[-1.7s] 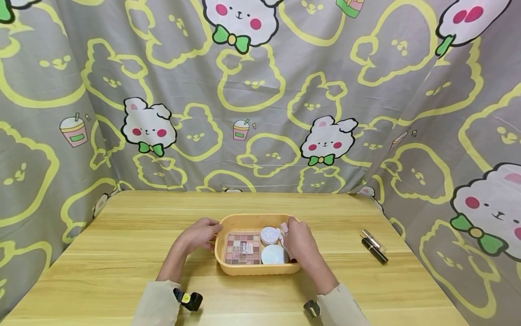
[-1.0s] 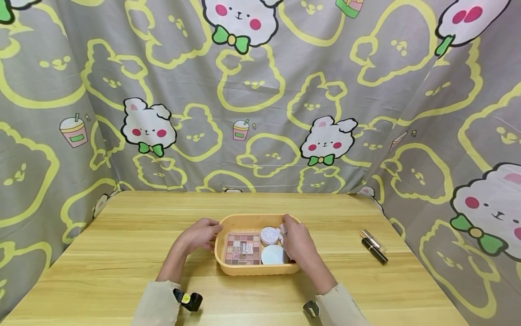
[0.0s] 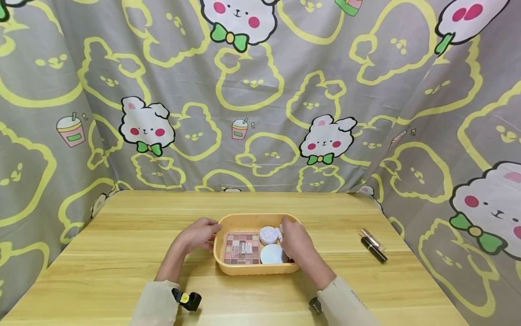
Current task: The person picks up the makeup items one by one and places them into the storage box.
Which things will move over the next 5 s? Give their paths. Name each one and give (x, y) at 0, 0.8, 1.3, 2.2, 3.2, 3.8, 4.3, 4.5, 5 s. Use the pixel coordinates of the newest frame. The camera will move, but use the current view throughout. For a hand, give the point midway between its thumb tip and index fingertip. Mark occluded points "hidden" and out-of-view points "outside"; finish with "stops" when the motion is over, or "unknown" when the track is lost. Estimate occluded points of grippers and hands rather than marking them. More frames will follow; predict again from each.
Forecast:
pink lip gloss tube: (283, 231) hidden hidden (290, 241) stops
right hand: (285, 234) (285, 237) (284, 241) (285, 228) (320, 218) (334, 215) (345, 216) (351, 217) (363, 224)

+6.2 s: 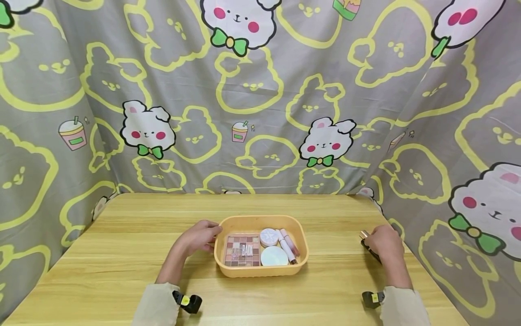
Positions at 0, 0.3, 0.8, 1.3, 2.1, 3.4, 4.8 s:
black lipstick with gold band: (372, 251) (372, 251) (371, 253) (369, 255) (365, 250) (320, 230) (284, 232)
right hand: (372, 244) (372, 246) (372, 248) (372, 253) (367, 250) (321, 229) (279, 231)

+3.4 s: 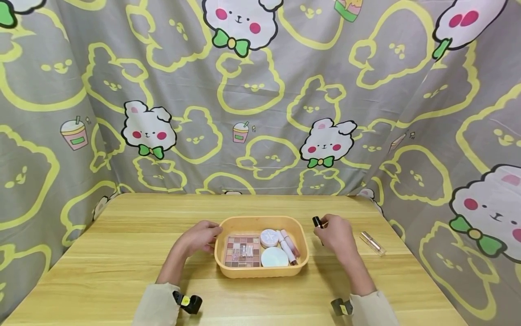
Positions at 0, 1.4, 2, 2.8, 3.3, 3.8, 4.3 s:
black lipstick with gold band: (321, 231) (285, 233) (278, 237) (272, 243) (270, 248) stops
right hand: (321, 230) (280, 231) (275, 237) (267, 246) (267, 250) (269, 252) (272, 253)

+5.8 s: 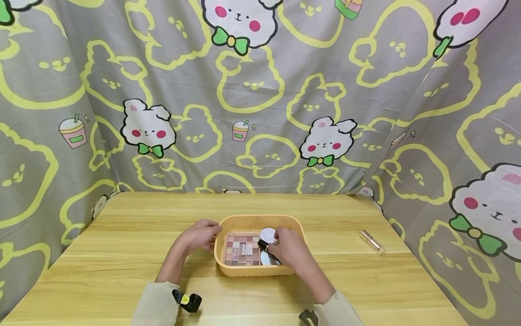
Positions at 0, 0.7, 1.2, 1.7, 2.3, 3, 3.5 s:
right hand: (273, 247) (285, 233) (300, 224) (313, 219) (334, 215) (357, 216) (368, 220)

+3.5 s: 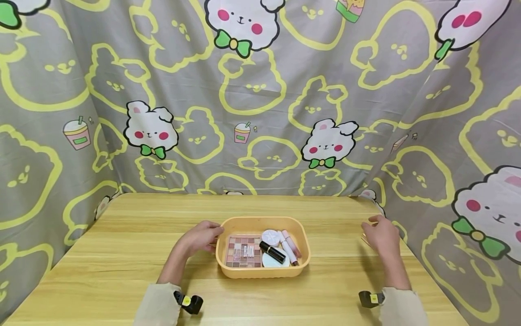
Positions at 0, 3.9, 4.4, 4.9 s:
right hand: (370, 222) (373, 241) (373, 240) unknown

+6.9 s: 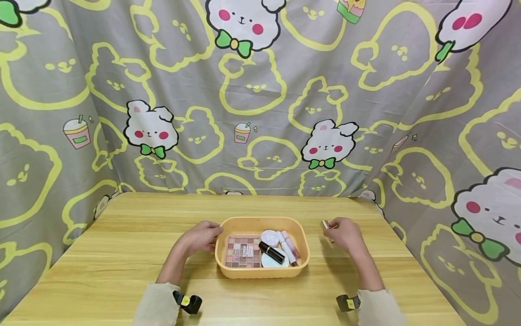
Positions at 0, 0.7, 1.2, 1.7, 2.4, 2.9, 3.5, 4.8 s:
rose-gold lipstick with clear cap: (329, 232) (317, 229) (309, 228) (298, 228) (278, 235) (268, 240) (264, 246) (261, 251)
right hand: (329, 232) (317, 231) (308, 230) (298, 230) (277, 238) (267, 245) (262, 251) (262, 256)

